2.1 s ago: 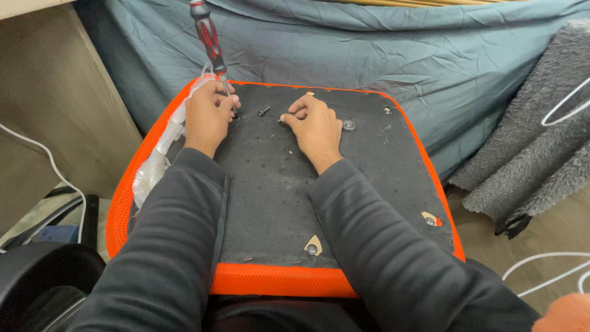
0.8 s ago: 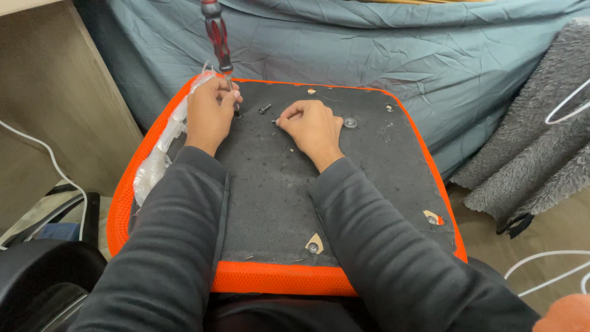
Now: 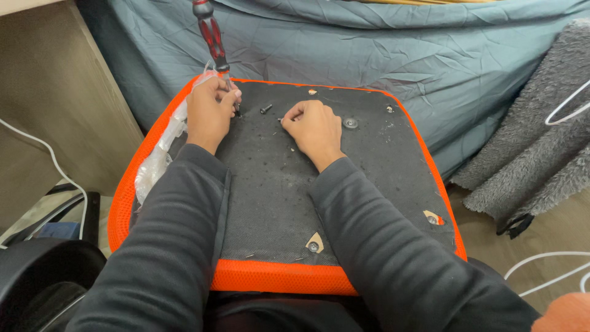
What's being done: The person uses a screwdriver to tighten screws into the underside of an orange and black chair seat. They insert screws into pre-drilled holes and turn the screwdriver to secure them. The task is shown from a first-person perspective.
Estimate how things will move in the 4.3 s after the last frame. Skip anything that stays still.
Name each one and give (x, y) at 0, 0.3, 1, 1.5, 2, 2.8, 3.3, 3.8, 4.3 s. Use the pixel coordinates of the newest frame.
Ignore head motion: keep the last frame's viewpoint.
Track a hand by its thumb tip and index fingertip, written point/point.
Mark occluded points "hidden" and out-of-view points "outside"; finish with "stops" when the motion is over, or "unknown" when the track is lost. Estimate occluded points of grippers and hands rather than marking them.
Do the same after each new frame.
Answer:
red and black screwdriver: (218, 55) (221, 55) (226, 54) (234, 54) (239, 53) (233, 53) (228, 51) (235, 49) (241, 51)
dark metal screw: (281, 120) (290, 117) (285, 118) hidden hidden hidden hidden hidden (296, 121)
right hand: (285, 121)/(288, 123) (295, 114)/(297, 118) (289, 121)/(287, 116) (290, 115)/(289, 106) (250, 85)/(263, 72) (217, 62)/(233, 52) (219, 66)/(235, 47) (228, 63)/(240, 56) (228, 69)/(243, 60)

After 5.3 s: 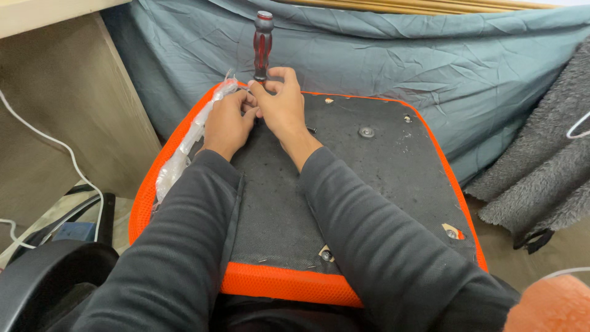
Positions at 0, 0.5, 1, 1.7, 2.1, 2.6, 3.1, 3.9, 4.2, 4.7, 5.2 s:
red and black screwdriver: (261, 65) (259, 64) (257, 65) (256, 66) (253, 67) (256, 67) (263, 69) (263, 68) (259, 68) (263, 69) (279, 79)
left hand: (256, 110)/(254, 107) (257, 109)/(252, 108) (256, 111)/(249, 109) (256, 100)/(247, 87) (253, 93)/(253, 84) (256, 105)/(254, 100) (260, 107)/(254, 102) (259, 105)/(253, 104) (260, 105)/(252, 105) (257, 110)/(257, 107) (265, 113)/(256, 112)
right hand: (252, 83)/(270, 72) (252, 86)/(264, 74) (248, 88)/(265, 76) (245, 78)/(259, 74) (245, 80)/(260, 76) (245, 78)/(261, 75) (251, 83)/(262, 81) (250, 80)/(256, 81) (249, 82)/(255, 81) (250, 80)/(255, 89) (253, 87)/(263, 80)

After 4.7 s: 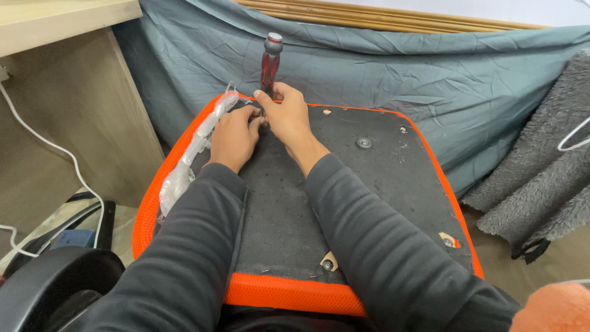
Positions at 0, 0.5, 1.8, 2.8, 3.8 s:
red and black screwdriver: (267, 81) (282, 91) (387, 90) (405, 94) (413, 98)
left hand: (260, 120)/(261, 117) (269, 123)/(259, 122) (260, 132)/(270, 125) (272, 128)/(277, 124) (356, 141)/(357, 129)
right hand: (255, 91)/(259, 100) (258, 98)/(267, 92) (373, 90)/(386, 90) (390, 88)/(396, 93) (402, 88)/(398, 95)

